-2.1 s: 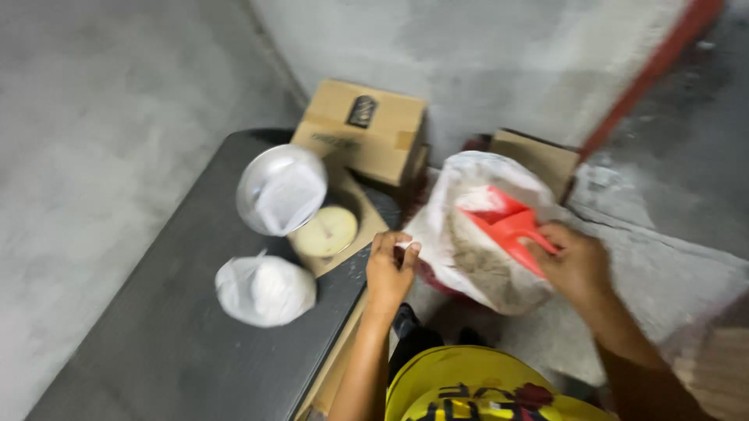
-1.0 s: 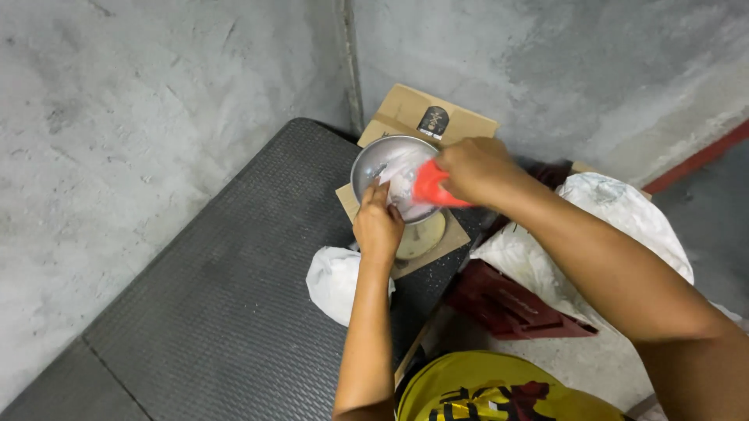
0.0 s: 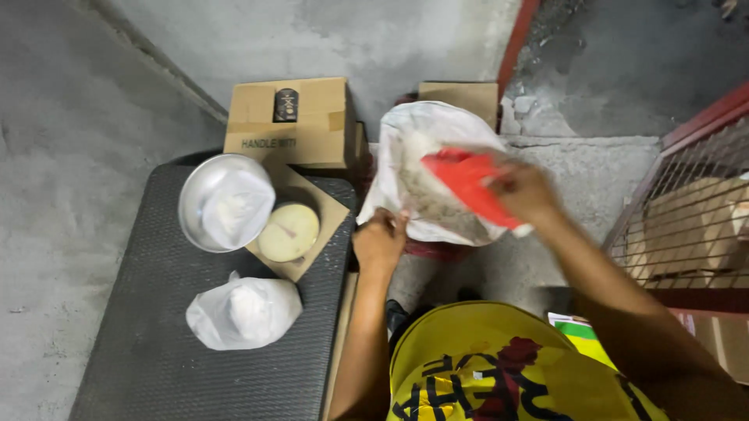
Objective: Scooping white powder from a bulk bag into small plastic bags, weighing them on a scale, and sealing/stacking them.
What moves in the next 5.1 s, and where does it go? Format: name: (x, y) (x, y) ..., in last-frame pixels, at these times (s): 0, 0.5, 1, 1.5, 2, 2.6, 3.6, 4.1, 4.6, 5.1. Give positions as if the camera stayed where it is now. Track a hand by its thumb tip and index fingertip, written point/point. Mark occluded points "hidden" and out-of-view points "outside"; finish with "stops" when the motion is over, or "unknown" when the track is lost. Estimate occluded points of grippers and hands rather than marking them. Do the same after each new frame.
red plastic scoop: (470, 182) (483, 191) (460, 214) (448, 214) (447, 204) (448, 188) (406, 210) (260, 205) (209, 191) (324, 185)
left hand: (401, 213)/(390, 215) (413, 222)/(409, 230) (420, 232)/(414, 241) (421, 228)/(417, 238) (412, 222)/(402, 233) (415, 220)/(406, 234) (336, 246)/(334, 243) (219, 242)/(209, 225) (204, 242)/(185, 220) (216, 238)/(191, 219)
right hand: (493, 182)/(495, 173) (509, 200)/(506, 183) (470, 218)/(475, 211) (458, 218)/(465, 212) (456, 210)/(462, 200) (464, 199)/(470, 191) (433, 213)/(440, 200) (274, 199)/(278, 181) (226, 182)/(226, 176) (343, 182)/(355, 182)

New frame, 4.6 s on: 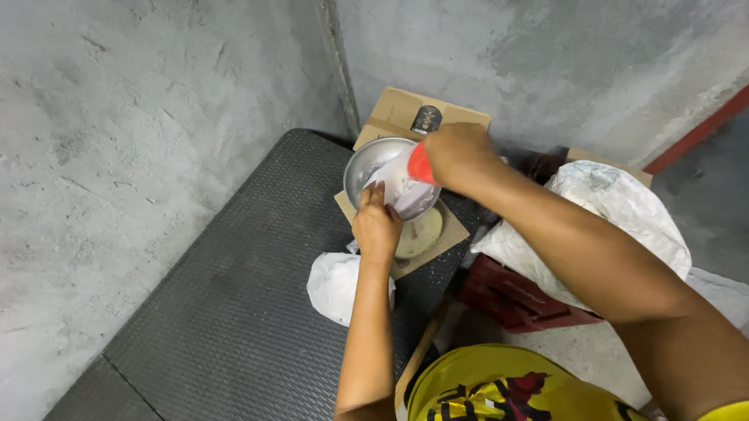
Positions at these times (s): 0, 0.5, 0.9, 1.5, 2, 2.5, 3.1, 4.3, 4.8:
red plastic scoop: (421, 165) (537, 197) (638, 261) (609, 270) (605, 262) (592, 258) (636, 257) (424, 173) (551, 201)
left hand: (386, 207)/(381, 182) (420, 205)/(407, 181) (562, 251)/(555, 222) (579, 271)/(548, 257) (558, 264)/(546, 267) (554, 269)/(541, 274) (582, 264)/(562, 277) (391, 195)/(384, 175) (462, 194)/(459, 174)
right hand: (444, 162)/(441, 158) (562, 201)/(570, 205) (664, 267)/(670, 261) (625, 284)/(630, 274) (618, 275)/(621, 269) (603, 269)/(607, 263) (655, 276)/(664, 271) (437, 175)/(439, 165) (577, 215)/(579, 209)

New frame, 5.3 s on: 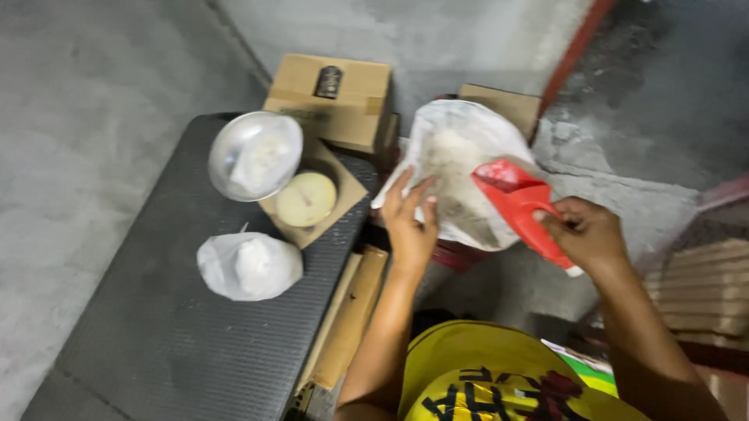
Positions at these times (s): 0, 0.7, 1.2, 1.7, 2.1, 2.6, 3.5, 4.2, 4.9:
red plastic scoop: (522, 208) (489, 209) (474, 207) (468, 200) (472, 192) (466, 188) (468, 200) (304, 155) (263, 150)
left hand: (432, 199)/(433, 180) (436, 198)/(406, 172) (424, 200)/(403, 183) (423, 197)/(405, 178) (423, 198)/(407, 177) (424, 198)/(409, 177) (407, 225)/(375, 200) (280, 179)/(258, 157) (261, 175)/(239, 150)
right hand: (541, 217)/(547, 217) (496, 219)/(507, 214) (476, 220)/(492, 220) (471, 210)/(488, 213) (474, 204)/(491, 206) (469, 200)/(480, 194) (484, 215)/(494, 209) (316, 159)/(328, 146) (276, 160)/(284, 145)

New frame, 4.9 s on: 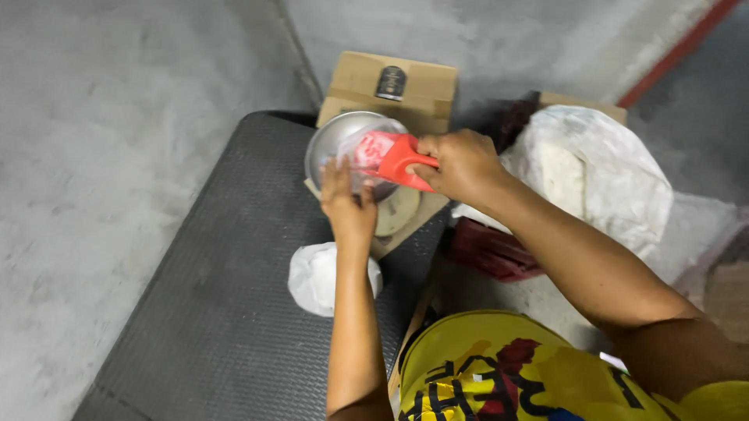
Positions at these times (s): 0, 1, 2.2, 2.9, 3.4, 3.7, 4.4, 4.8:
red plastic scoop: (394, 159) (635, 198) (567, 207) (569, 196) (562, 197) (562, 199) (587, 201) (608, 194)
left hand: (367, 185)/(345, 156) (549, 199)/(522, 175) (527, 214)/(505, 195) (527, 213)/(506, 194) (527, 213)/(506, 194) (526, 213)/(505, 195) (528, 212)/(505, 193) (552, 202)/(535, 177)
right hand: (412, 171)/(418, 153) (652, 211)/(660, 211) (577, 224)/(584, 219) (578, 208)/(587, 206) (573, 209)/(578, 205) (573, 210)/(577, 206) (599, 214)/(608, 211) (626, 208)/(635, 202)

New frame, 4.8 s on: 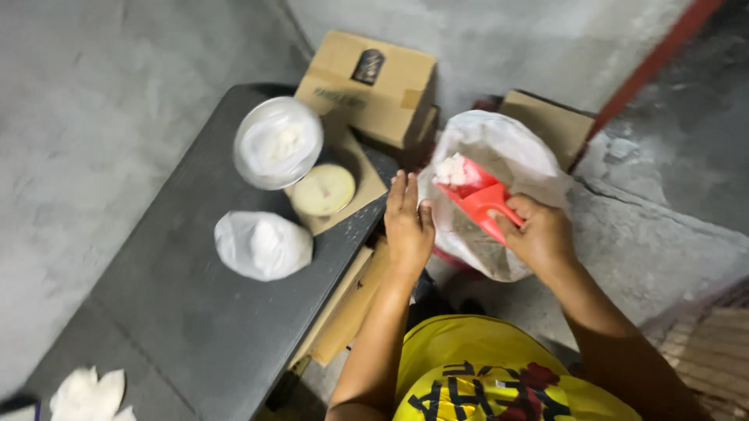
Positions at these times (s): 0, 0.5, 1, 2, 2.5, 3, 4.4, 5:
red plastic scoop: (480, 199) (374, 179) (269, 134) (461, 173) (527, 256) (497, 202) (467, 181) (491, 206)
left hand: (426, 201)/(412, 175) (317, 199)/(294, 174) (271, 175)/(254, 156) (341, 212)/(327, 183) (459, 246)/(445, 218) (452, 229)/(445, 199) (432, 197)/(437, 183) (433, 219)/(429, 196)
right hand: (491, 214)/(505, 209) (392, 185)/(406, 175) (278, 136)/(282, 129) (477, 180)/(485, 191) (535, 269)/(548, 261) (505, 219)/(517, 211) (472, 195)/(480, 192) (508, 226)/(517, 219)

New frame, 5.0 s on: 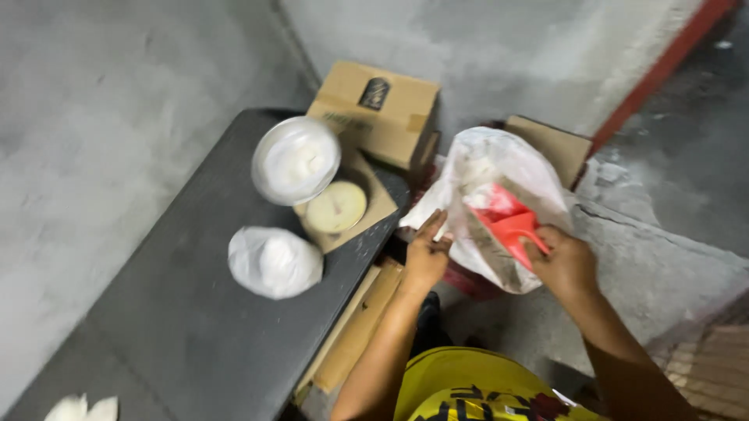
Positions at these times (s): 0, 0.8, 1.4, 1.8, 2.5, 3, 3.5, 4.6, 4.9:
red plastic scoop: (507, 222) (344, 164) (286, 147) (370, 170) (514, 227) (488, 202) (492, 208) (336, 162) (310, 156)
left hand: (450, 234)/(445, 211) (296, 187)/(275, 167) (287, 187)/(275, 168) (314, 215)/(301, 194) (486, 271)/(475, 239) (489, 275)/(470, 241) (486, 283)/(469, 244) (309, 194)/(279, 175) (306, 184)/(284, 165)
right hand: (524, 241)/(533, 235) (350, 166)/(370, 158) (303, 151)/(306, 149) (386, 179)/(402, 175) (524, 238)/(534, 230) (496, 214)/(504, 211) (497, 218)/(507, 213) (351, 169)/(361, 158) (323, 163)/(329, 151)

